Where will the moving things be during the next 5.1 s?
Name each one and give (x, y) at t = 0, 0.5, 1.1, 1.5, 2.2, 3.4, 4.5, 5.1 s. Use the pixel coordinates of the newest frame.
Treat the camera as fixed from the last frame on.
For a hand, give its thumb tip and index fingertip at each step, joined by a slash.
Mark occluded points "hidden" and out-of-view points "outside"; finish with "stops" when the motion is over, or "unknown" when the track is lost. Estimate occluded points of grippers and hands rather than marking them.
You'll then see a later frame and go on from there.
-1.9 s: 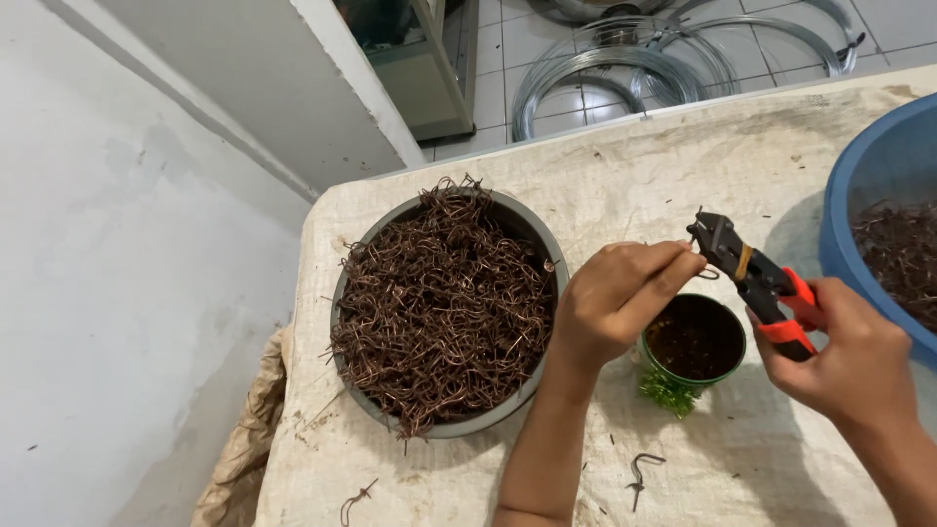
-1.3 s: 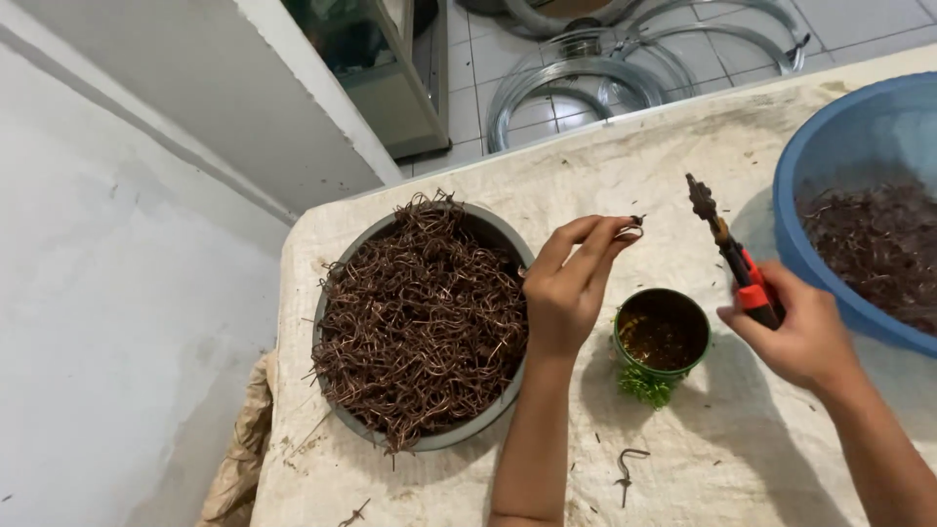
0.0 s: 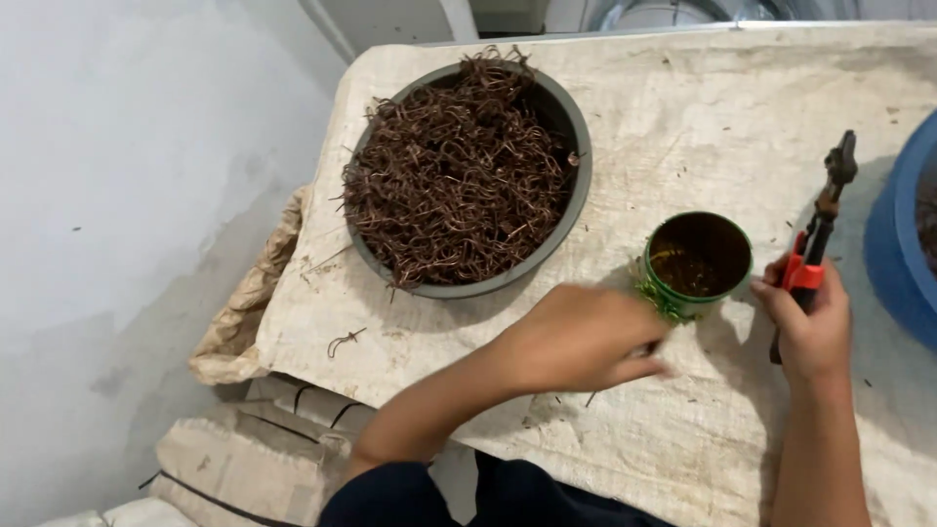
black cutters with orange-red handles: (818, 230) (781, 239) (839, 246) (801, 317) (792, 312) (798, 220) (795, 205) (795, 193)
bent copper wire piece: (591, 398) (613, 371) (671, 233) (727, 193) (748, 173) (750, 118) (746, 127) (719, 110)
left hand: (667, 373)/(650, 354) (608, 372)/(606, 369) (671, 212)/(675, 196) (744, 186)/(751, 173) (770, 168)/(785, 162) (754, 143)/(739, 141) (726, 153)/(719, 172) (709, 125)/(695, 157)
right hand: (760, 285)/(780, 271) (737, 292)/(760, 274) (772, 303)/(786, 273) (776, 377)/(756, 349) (795, 384)/(755, 345) (774, 274)/(786, 238) (783, 224)/(809, 215) (760, 215)/(786, 240)

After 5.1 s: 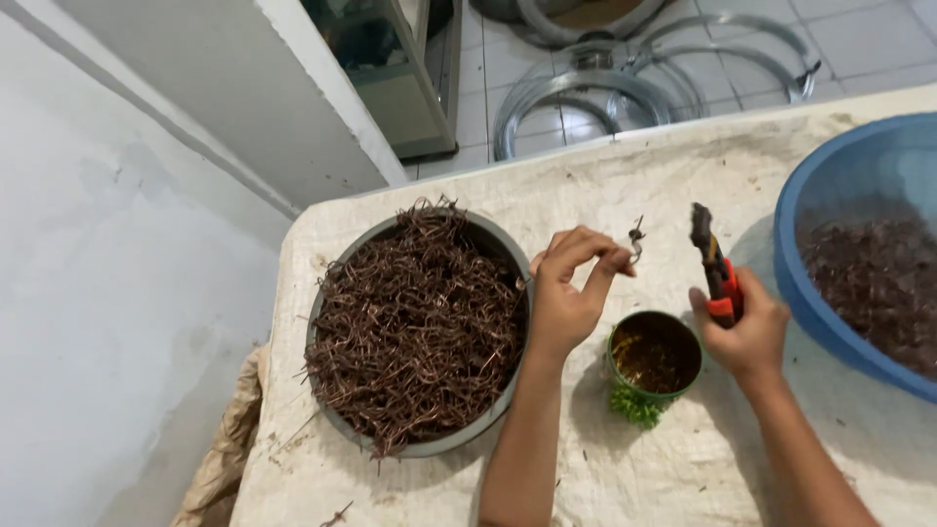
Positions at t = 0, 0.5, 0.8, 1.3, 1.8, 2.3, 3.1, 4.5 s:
black cutters with orange-red handles: (714, 268) (732, 268) (659, 244) (752, 257) (773, 266) (775, 265) (716, 270) (714, 269)
bent copper wire piece: (635, 242) (693, 266) hidden hidden hidden hidden hidden hidden
bent copper wire piece: hidden hidden hidden hidden (527, 279) (561, 269) (661, 224) (669, 207)
left hand: (631, 251)/(629, 275) (705, 279)/(699, 284) (928, 260)/(881, 253) (757, 277)/(745, 245) (539, 288)/(522, 269) (549, 260)/(546, 247) (649, 232)/(641, 226) (652, 231)/(657, 229)
right hand: (695, 292)/(724, 307) (695, 299)/(715, 291) (682, 307)/(706, 280) (712, 294)/(733, 282) (725, 289)/(736, 279) (725, 292)/(736, 281) (705, 318)/(722, 276) (704, 318)/(740, 263)

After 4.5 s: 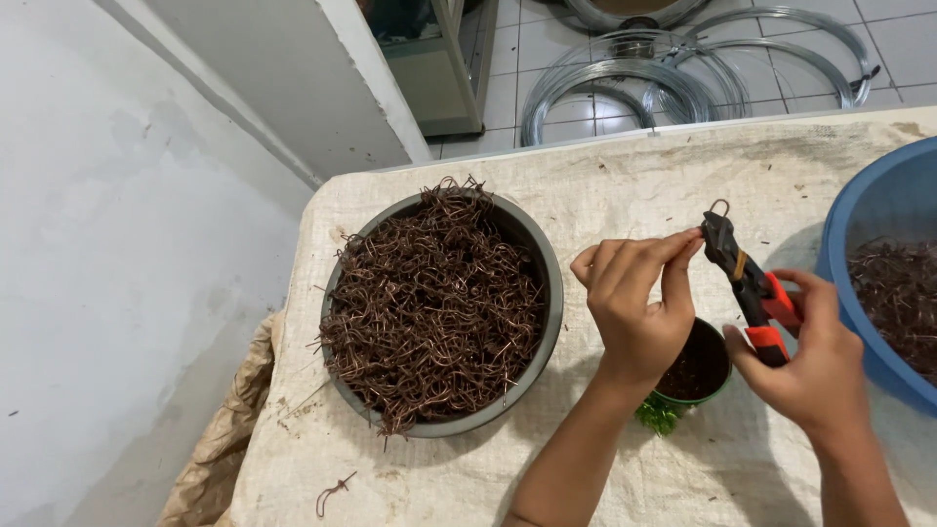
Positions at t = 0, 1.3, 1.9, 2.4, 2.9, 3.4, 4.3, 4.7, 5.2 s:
black cutters with orange-red handles: (748, 284) (762, 267) (685, 275) (645, 262) (668, 291) (756, 277) (772, 257) (754, 271) (791, 263)
bent copper wire piece: (713, 217) (750, 198) (646, 204) (608, 198) (630, 236) (710, 209) (679, 200) (696, 237) hidden
left hand: (691, 240)/(697, 239) (757, 321)/(707, 217) (773, 284)/(739, 273) (697, 251)/(694, 258) (720, 270)/(712, 271) (671, 305)/(627, 188) (693, 244)/(683, 230) (702, 276)/(696, 264) (853, 357)/(841, 366)
right hand: (731, 335)/(777, 281) (748, 311)/(751, 300) (691, 325)/(742, 261) (668, 339)/(712, 271) (705, 298)/(721, 273) (730, 304)/(760, 307) (748, 304)/(753, 333) (720, 290)/(724, 288) (719, 315)/(731, 293)

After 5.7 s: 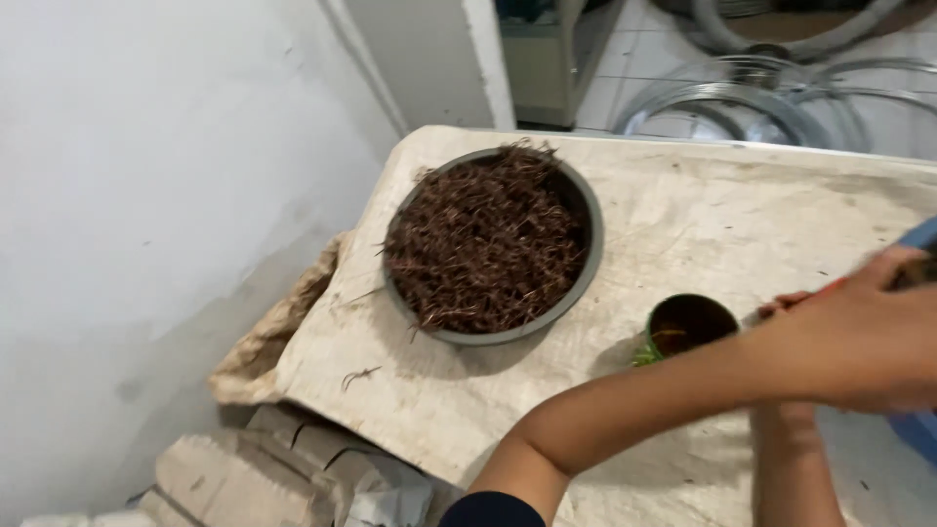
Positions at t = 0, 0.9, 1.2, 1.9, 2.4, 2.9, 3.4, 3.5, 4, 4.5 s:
black cutters with orange-red handles: (834, 287) (845, 307) (846, 308) (832, 311) (762, 299) (762, 291) (762, 290) (761, 288) (764, 289) (753, 291)
bent copper wire piece: hidden hidden (544, 190) (714, 213) (710, 225) (707, 225) (708, 226) (710, 226) (714, 227) (706, 228)
right hand: (780, 322)/(788, 316) (779, 314)/(783, 307) (779, 312)/(784, 308) (782, 313)/(788, 303) (768, 329)/(809, 297) (757, 324)/(810, 292) (758, 322)/(811, 289) (757, 323)/(811, 287) (761, 319)/(809, 287) (757, 315)/(776, 315)

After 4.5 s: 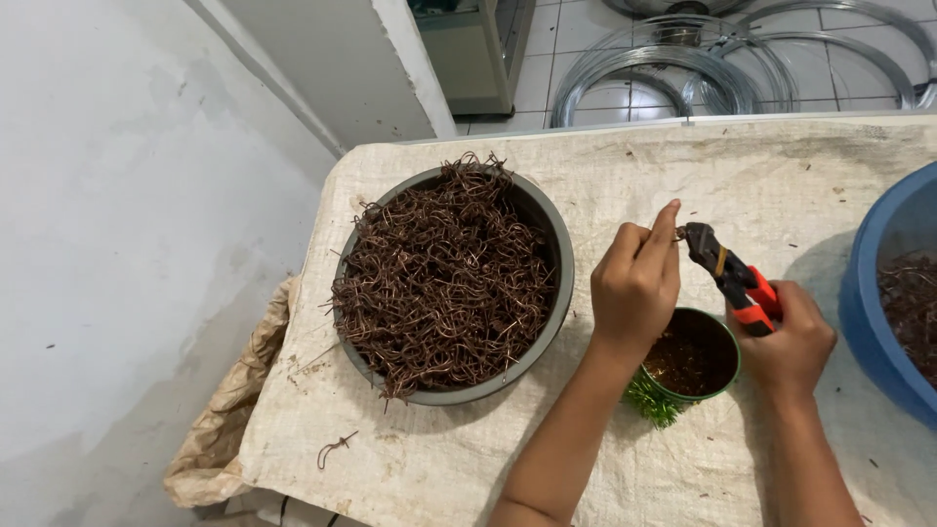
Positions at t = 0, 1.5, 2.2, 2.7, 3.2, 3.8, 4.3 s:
black cutters with orange-red handles: (731, 277) (753, 281) (755, 271) stops
bent copper wire piece: hidden hidden hidden hidden (504, 181) (435, 183) (535, 210)
left hand: (667, 232)/(672, 204) (737, 295)/(762, 277) (469, 242)/(493, 230) (479, 221)/(485, 226) (504, 176)/(504, 163) (444, 193)/(433, 191) (532, 216)/(534, 196)
right hand: (739, 301)/(758, 298) (737, 306)/(763, 278) stops

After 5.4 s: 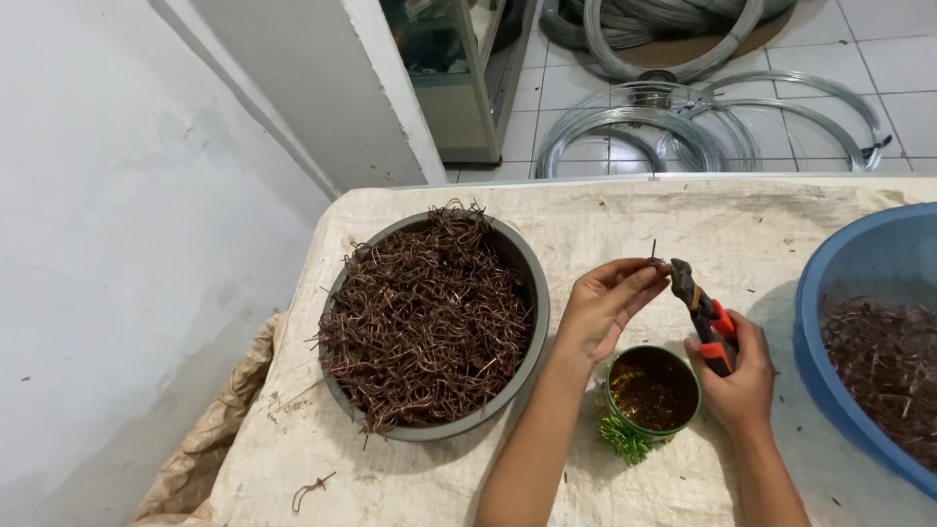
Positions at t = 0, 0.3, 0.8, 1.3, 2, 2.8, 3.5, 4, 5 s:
black cutters with orange-red handles: (704, 318) (703, 319) (704, 318) (703, 316) (704, 317) (707, 317) (689, 312) (736, 315) (695, 312)
bent copper wire piece: (653, 258) (652, 265) (659, 261) (659, 264) (665, 270) (668, 274) (646, 260) (687, 267) hidden
left hand: (651, 281)/(649, 265) (648, 276)/(646, 266) (655, 275)/(648, 275) (658, 292)/(659, 283) (661, 295)/(661, 289) (663, 303)/(664, 291) (651, 295)/(647, 288) (687, 302)/(684, 291) (474, 257)/(481, 256)
right hand: (692, 342)/(721, 315) (688, 343)/(718, 315) (690, 342)/(720, 316) (692, 342)/(723, 316) (692, 345)/(728, 315) (693, 334)/(727, 316) (688, 342)/(709, 347) (715, 347)/(738, 335) (689, 352)/(730, 313)

